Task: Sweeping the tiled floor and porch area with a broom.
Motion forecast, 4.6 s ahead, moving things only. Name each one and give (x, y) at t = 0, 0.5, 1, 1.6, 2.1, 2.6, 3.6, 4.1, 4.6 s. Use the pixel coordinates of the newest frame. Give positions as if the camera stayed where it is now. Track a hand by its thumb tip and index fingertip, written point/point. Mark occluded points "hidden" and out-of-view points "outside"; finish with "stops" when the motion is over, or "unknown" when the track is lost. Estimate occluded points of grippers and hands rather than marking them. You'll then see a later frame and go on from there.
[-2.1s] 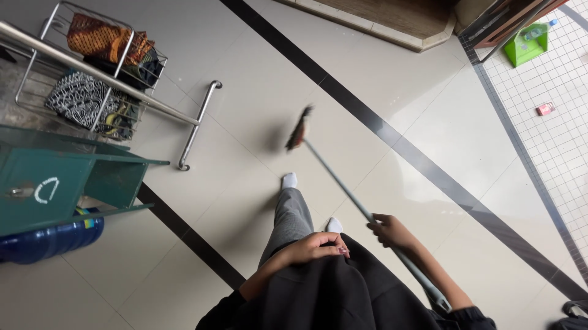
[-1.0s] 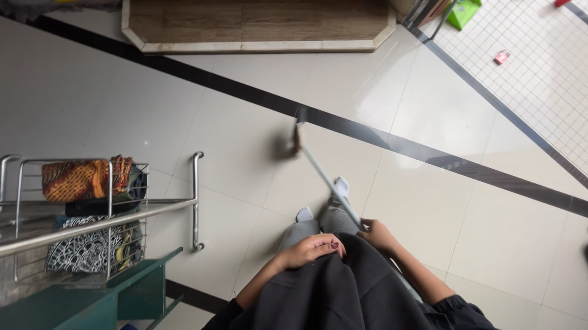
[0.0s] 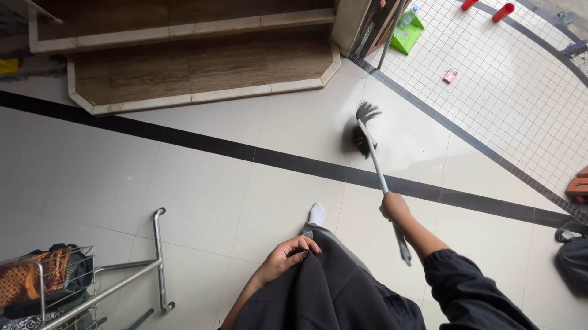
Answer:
broom with black bristles: (380, 176) (318, 198) (420, 159) (311, 147) (391, 124) (400, 96) (444, 116) (492, 137) (457, 181)
left hand: (305, 254)/(305, 256) (345, 212)/(347, 219) (359, 167)/(356, 174) (356, 113)/(350, 123) (349, 94)/(343, 102) (405, 72)/(403, 83) (492, 68)/(490, 80) (532, 62)/(521, 66) (575, 44)/(566, 44)
right hand: (387, 204)/(388, 204) (338, 209)/(340, 216) (427, 187)/(429, 188) (334, 174)/(335, 176) (388, 140)/(391, 144) (406, 109)/(402, 111) (455, 129)/(448, 129) (489, 156)/(490, 156) (465, 235)/(450, 241)

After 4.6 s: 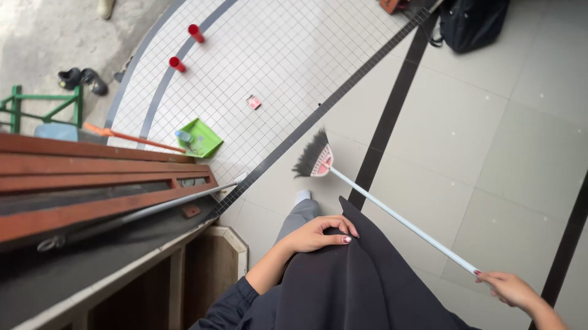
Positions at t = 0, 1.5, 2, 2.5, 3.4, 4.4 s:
broom with black bristles: (404, 223) (440, 311) (420, 285) (380, 178) outside (566, 272)
right hand: (478, 273)/(479, 282) outside (423, 317)/(422, 320) (394, 214)/(395, 220) outside outside

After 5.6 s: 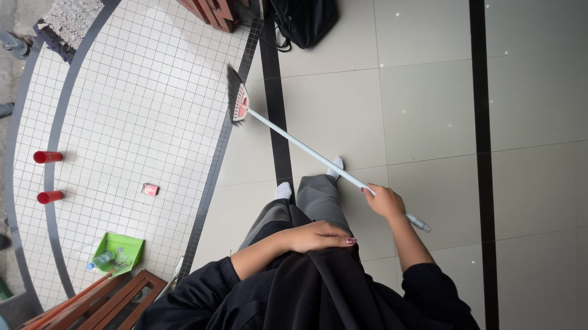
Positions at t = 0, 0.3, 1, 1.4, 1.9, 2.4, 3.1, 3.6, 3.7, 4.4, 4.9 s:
broom with black bristles: (322, 159) (451, 186) (411, 114) (383, 86) (461, 32) (344, 66) (420, 86) (288, 46) (293, 52) (313, 61) (300, 33)
left hand: (351, 244)/(346, 250) (381, 203)/(377, 221) (418, 142)/(415, 159) (441, 132)/(434, 146) (418, 118)/(414, 133) (371, 79)/(369, 94) (311, 51)/(324, 66) (292, 69)/(303, 78) (295, 69)/(305, 78) (253, 54)/(268, 62) (231, 8)/(248, 15)
right hand: (366, 190)/(370, 189) (502, 213)/(504, 224) (435, 123)/(440, 129) (440, 92)/(439, 94) (483, 45)/(484, 44) (371, 73)/(376, 75) (447, 99)/(455, 112) (321, 56)/(331, 63) (331, 62)/(339, 68) (341, 65)/(351, 72) (355, 34)/(354, 47)

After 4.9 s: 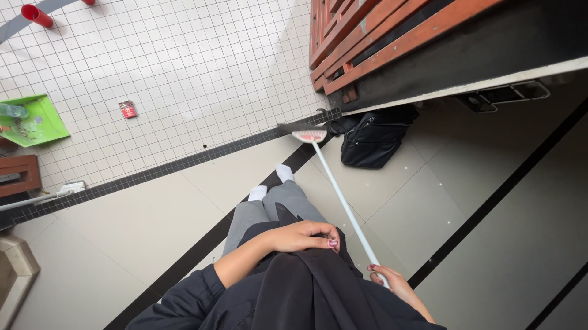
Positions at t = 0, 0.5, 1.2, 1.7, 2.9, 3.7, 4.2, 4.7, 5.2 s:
broom with black bristles: (349, 213) (336, 152) (283, 221) (273, 141) (198, 206) (162, 180) (33, 181) (145, 151) (105, 150)
left hand: (333, 244)/(337, 248) (334, 215)/(340, 219) (304, 247)/(312, 237) (288, 272)/(295, 260) outside (72, 307)/(89, 293) (68, 282)/(84, 265) (48, 273)/(65, 258) outside
right hand: (375, 264)/(366, 268) (351, 177)/(353, 181) (313, 205)/(305, 203) (313, 149)/(301, 137) (238, 224)/(234, 203) (180, 180)/(179, 168) (53, 176)/(63, 172) (159, 141)/(166, 136) (115, 146)/(127, 137)

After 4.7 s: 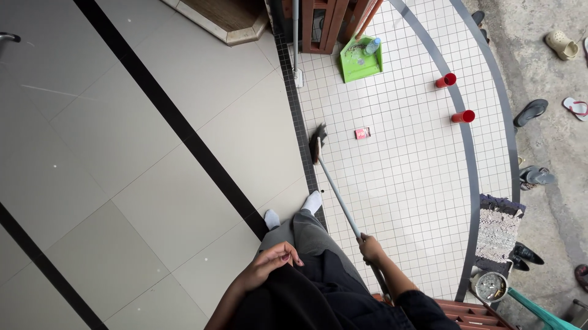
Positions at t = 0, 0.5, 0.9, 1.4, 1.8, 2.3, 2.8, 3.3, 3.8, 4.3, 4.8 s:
broom with black bristles: (347, 214) (360, 215) (333, 129) (328, 138) (326, 127) (339, 96) (318, 46) (354, 116) (337, 78) (348, 180) (338, 139)
long-handled grey scrub brush: (296, 35) (296, 35) (296, 35) outside outside outside (127, 9) outside outside outside outside
left hand: (288, 254)/(297, 260) (286, 171)/(293, 180) (278, 5)/(276, 8) outside outside outside outside outside outside outside outside
right hand: (357, 237)/(359, 234) (366, 237)/(370, 233) (338, 159)/(336, 161) (314, 211)/(318, 213) (316, 214)/(328, 207) (350, 124)/(354, 120) (328, 56)/(330, 62) (367, 124)/(364, 127) (348, 99)/(350, 98) (350, 202)/(351, 207) (338, 163)/(338, 168)

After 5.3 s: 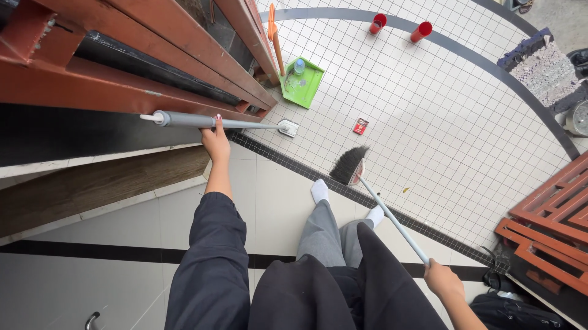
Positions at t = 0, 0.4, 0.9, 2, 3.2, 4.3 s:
broom with black bristles: (404, 234) (405, 236) (380, 213) (509, 282) (574, 312) (519, 290)
long-handled grey scrub brush: (225, 124) (208, 128) (194, 127) (287, 153) (287, 153) hidden
left hand: (219, 115)/(212, 118) (199, 121)/(185, 125) (199, 129)/(180, 127) outside outside outside
right hand: (427, 265)/(430, 267) (427, 266)/(430, 264) (407, 245)/(408, 237) (541, 310)/(536, 298) outside (504, 307)/(498, 300)

